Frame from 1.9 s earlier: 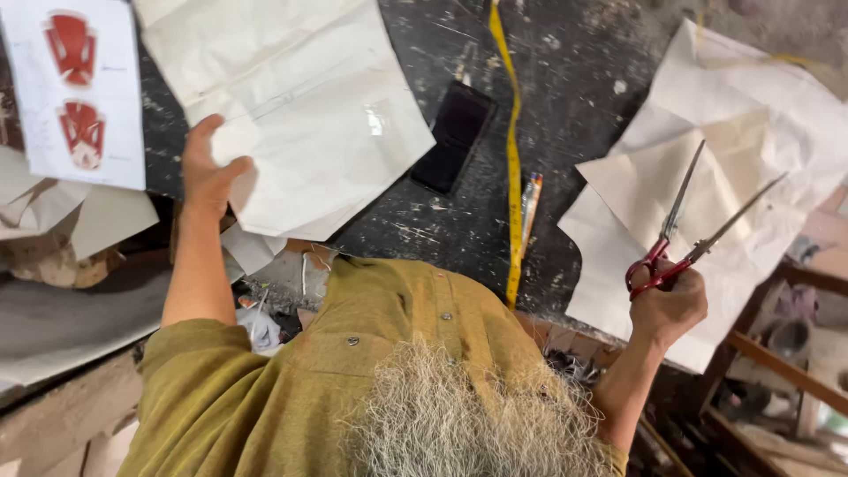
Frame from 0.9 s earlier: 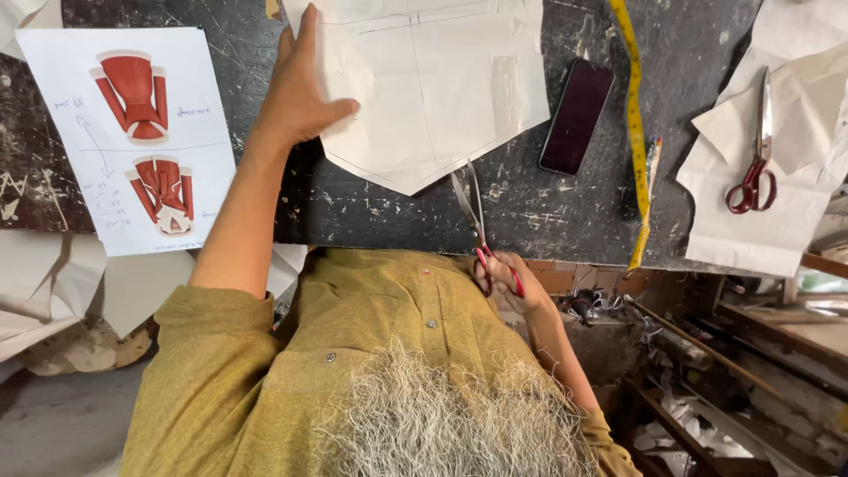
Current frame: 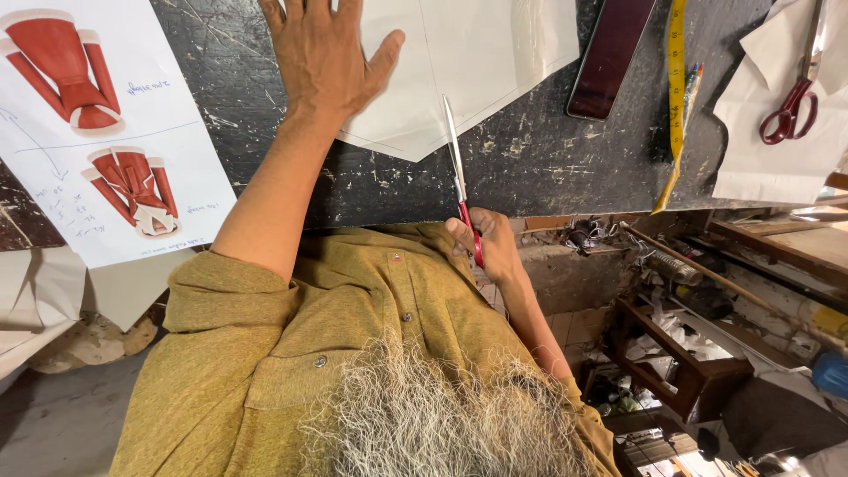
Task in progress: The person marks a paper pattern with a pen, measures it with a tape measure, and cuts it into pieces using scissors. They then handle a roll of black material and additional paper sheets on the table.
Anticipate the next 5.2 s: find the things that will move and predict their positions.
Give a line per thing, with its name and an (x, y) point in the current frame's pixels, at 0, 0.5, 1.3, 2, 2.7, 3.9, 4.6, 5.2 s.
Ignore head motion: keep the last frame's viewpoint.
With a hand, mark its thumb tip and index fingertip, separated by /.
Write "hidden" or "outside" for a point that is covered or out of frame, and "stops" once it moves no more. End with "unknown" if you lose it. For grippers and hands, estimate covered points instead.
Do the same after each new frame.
red-handled scissors: (461, 195) (459, 195) (463, 185) (700, 128) stops
left hand: (393, 38)/outside (397, 36)/outside (395, 29)/outside (360, 31)/outside (336, 43)/outside (337, 44)/outside (343, 40)/outside (321, 52)/outside
right hand: (447, 220)/(463, 240) (446, 222)/(460, 241) (449, 214)/(461, 231) (611, 142)/(619, 105) (587, 75)/(600, 55) (574, 71)/(594, 47) (576, 75)/(595, 44) (593, 88)/(601, 77)

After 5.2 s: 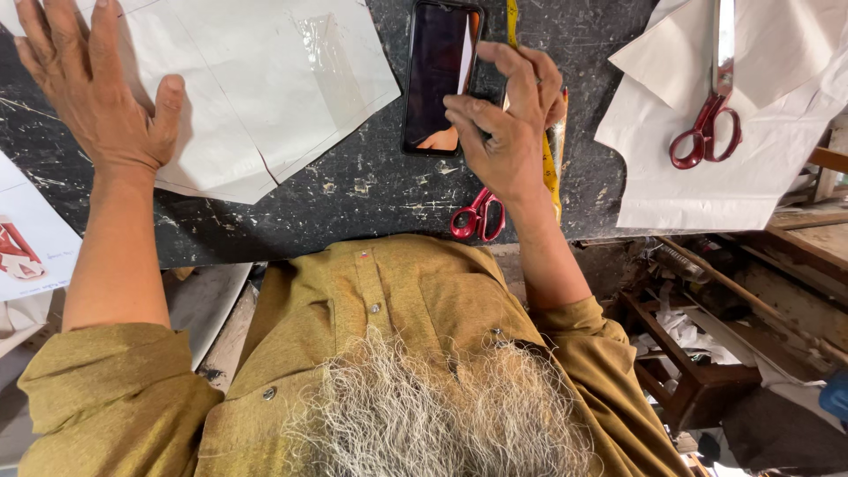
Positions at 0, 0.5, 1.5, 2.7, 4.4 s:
red-handled scissors: (488, 193) (497, 169) (348, 252) (269, 239) (244, 214)
left hand: (171, 86)/(109, 15) (175, 80)/(115, 8) (246, 119)/(171, 28) (265, 208)/(239, 124) (169, 54)/(151, 6)
right hand: (446, 113)/(448, 103) (476, 173)/(490, 170) (389, 273)/(395, 277) (303, 260)/(328, 263) (284, 220)/(315, 232)

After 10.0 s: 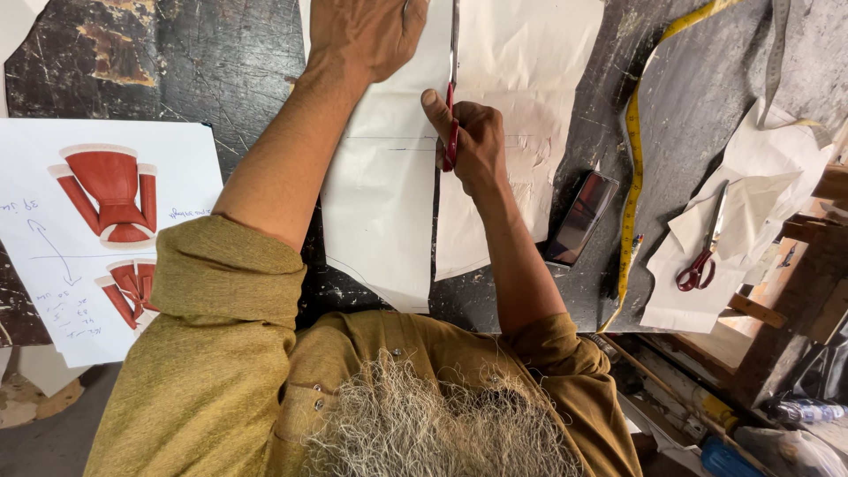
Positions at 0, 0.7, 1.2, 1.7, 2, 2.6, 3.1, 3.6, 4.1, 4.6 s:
red-handled scissors: (452, 86) (457, 61) (592, 270) (597, 263) stops
large white paper pattern: (384, 139) (384, 139) (370, 105) (348, 100) (460, 75) (631, 169) (734, 210) stops
white paper pattern piece with tape patch: (517, 113) (517, 113) (517, 113) (517, 113) (540, 101) (649, 226) (721, 239) (721, 239) hidden hidden
printed sheet with red garment designs: (106, 245) (106, 245) (106, 245) (106, 245) (106, 245) (106, 245) (106, 245) (106, 245) (106, 245) (96, 208)
right hand: (429, 94)/(456, 145) (438, 64)/(465, 117) (557, 275)/(557, 289) (555, 229)/(585, 211) (556, 107)/(575, 88) (664, 155)/(720, 113) (743, 230)/(777, 217) (688, 284)/(692, 279) (630, 250)/(633, 246) (642, 277)/(647, 271)

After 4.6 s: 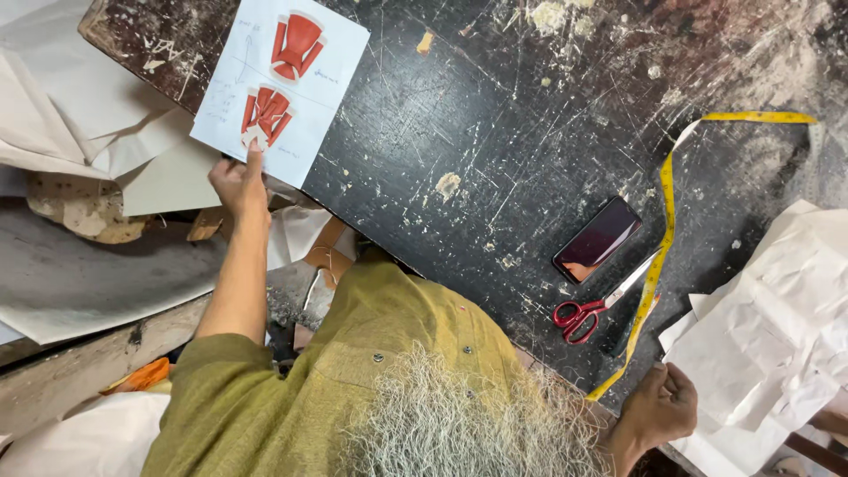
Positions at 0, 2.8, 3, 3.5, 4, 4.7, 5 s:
printed sheet with red garment designs: (281, 82) hidden hidden hidden outside stops
roll of black material: hidden outside outside outside (489, 149) (480, 123) (475, 121)
small white paper note: hidden hidden hidden outside (497, 152) (473, 128) (469, 122)
left hand: (256, 143)/(237, 152) (430, 238)/(462, 229) (428, 240)/(458, 227) (431, 261)/(458, 246) (392, 152)/(404, 146) (458, 198)/(460, 139) (450, 165)/(468, 134)
right hand: (661, 370)/(668, 368) outside outside outside (477, 230)/(503, 220) (501, 154)/(505, 147) (497, 121)/(504, 123)

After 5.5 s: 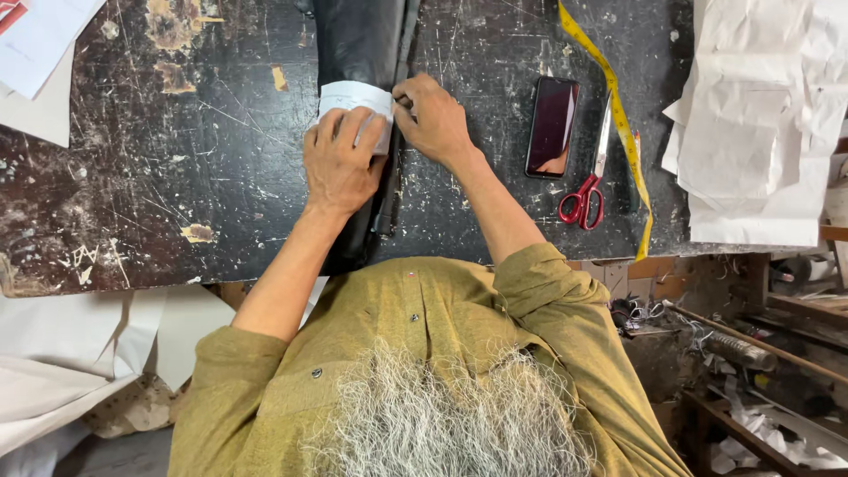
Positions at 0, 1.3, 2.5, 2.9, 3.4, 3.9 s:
small white paper note: (355, 111) (502, 464) outside stops
left hand: (377, 153)/(375, 131) (495, 430)/(510, 418) outside outside (450, 377)/(456, 372) (417, 367)/(416, 362)
right hand: (391, 106)/(396, 93) outside outside outside outside outside

